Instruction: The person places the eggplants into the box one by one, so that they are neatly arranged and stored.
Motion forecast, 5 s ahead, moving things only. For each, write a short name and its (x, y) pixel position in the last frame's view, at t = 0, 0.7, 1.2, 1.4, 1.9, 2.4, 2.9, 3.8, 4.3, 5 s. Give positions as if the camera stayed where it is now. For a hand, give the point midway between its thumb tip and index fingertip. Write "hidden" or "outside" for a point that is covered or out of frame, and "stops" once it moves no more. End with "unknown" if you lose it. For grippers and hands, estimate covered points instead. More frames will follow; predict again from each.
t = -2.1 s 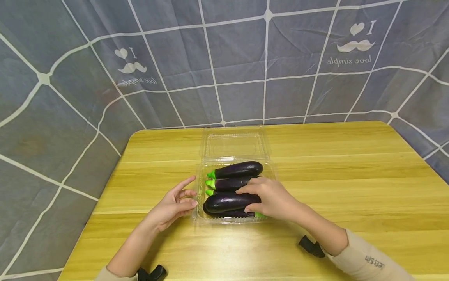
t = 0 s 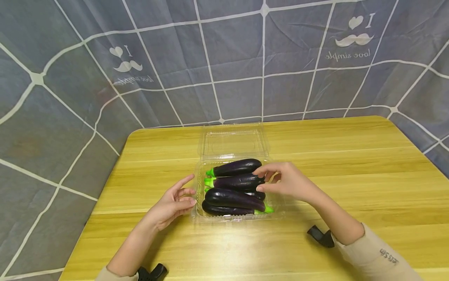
right hand: (254, 183) (274, 154) (271, 154) (270, 154) (270, 155) (269, 155) (269, 154) (270, 158) (272, 160) (275, 165)

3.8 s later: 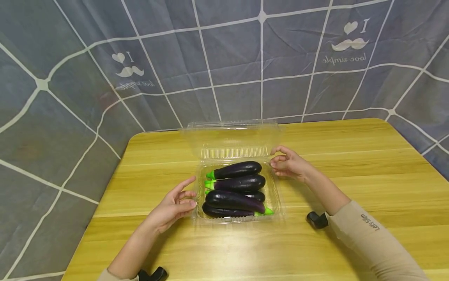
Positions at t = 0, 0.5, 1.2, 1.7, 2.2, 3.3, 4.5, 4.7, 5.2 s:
clear plastic clamshell box: (236, 179) (236, 185) (237, 187) (237, 187) (236, 188) (237, 188) (235, 182) stops
right hand: (269, 160) (272, 161) (274, 167) (274, 166) (273, 165) (280, 177) (275, 185) (275, 184) unknown

